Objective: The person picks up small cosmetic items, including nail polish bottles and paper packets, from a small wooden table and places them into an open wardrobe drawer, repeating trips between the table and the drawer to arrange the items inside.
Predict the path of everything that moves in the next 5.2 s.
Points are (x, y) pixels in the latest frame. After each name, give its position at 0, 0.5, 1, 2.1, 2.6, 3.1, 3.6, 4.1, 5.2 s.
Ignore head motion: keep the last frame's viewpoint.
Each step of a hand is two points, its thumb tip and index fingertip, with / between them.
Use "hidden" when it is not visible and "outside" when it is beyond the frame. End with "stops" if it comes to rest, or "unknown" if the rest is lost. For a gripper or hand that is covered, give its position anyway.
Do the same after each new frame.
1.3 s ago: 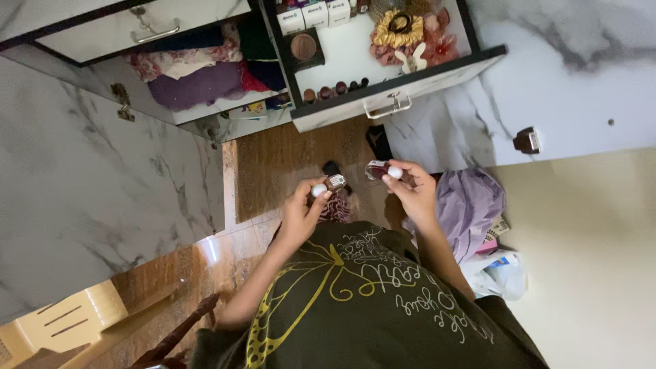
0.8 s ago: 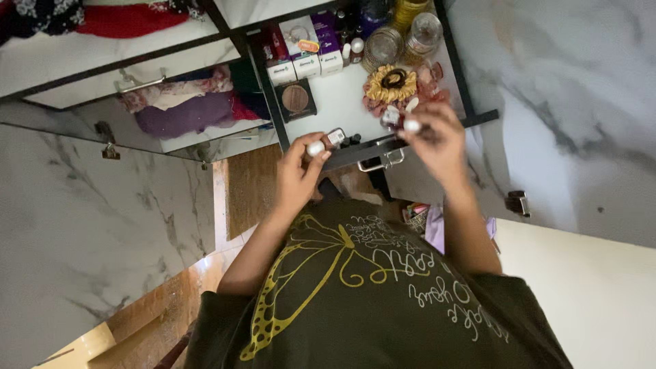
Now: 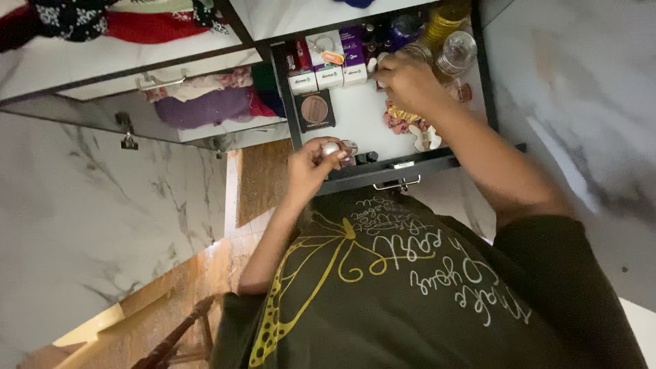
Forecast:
brown nail polish bottle with white cap: (337, 150) (353, 94) (363, 85) (361, 89) (364, 84) (366, 85) (365, 86) (361, 87) hidden
left hand: (342, 152)/(339, 142) (366, 105)/(354, 93) (378, 91)/(365, 80) (366, 104)/(363, 69) (364, 90)/(364, 73) (369, 90)/(369, 69) (364, 91)/(368, 68) (361, 101)/(362, 70) (251, 223)/(240, 214)
right hand: (389, 90)/(375, 79) (381, 83)/(374, 71) (383, 89)/(375, 79) (378, 91)/(375, 78) (382, 80)/(376, 72) (383, 83)/(381, 70) (381, 86)/(377, 69) (376, 91)/(373, 72) (272, 180)/(263, 167)

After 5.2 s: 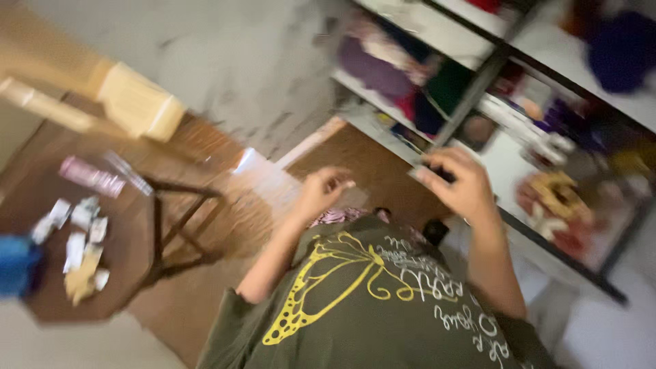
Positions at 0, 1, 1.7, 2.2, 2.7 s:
left hand: (352, 185)/(350, 172) (228, 317)/(225, 313) outside outside/(90, 362) (99, 338)/(99, 331)
right hand: (420, 174)/(426, 159) (230, 281)/(224, 275) (166, 363)/(162, 354) (150, 301)/(153, 291) (115, 286)/(122, 278)

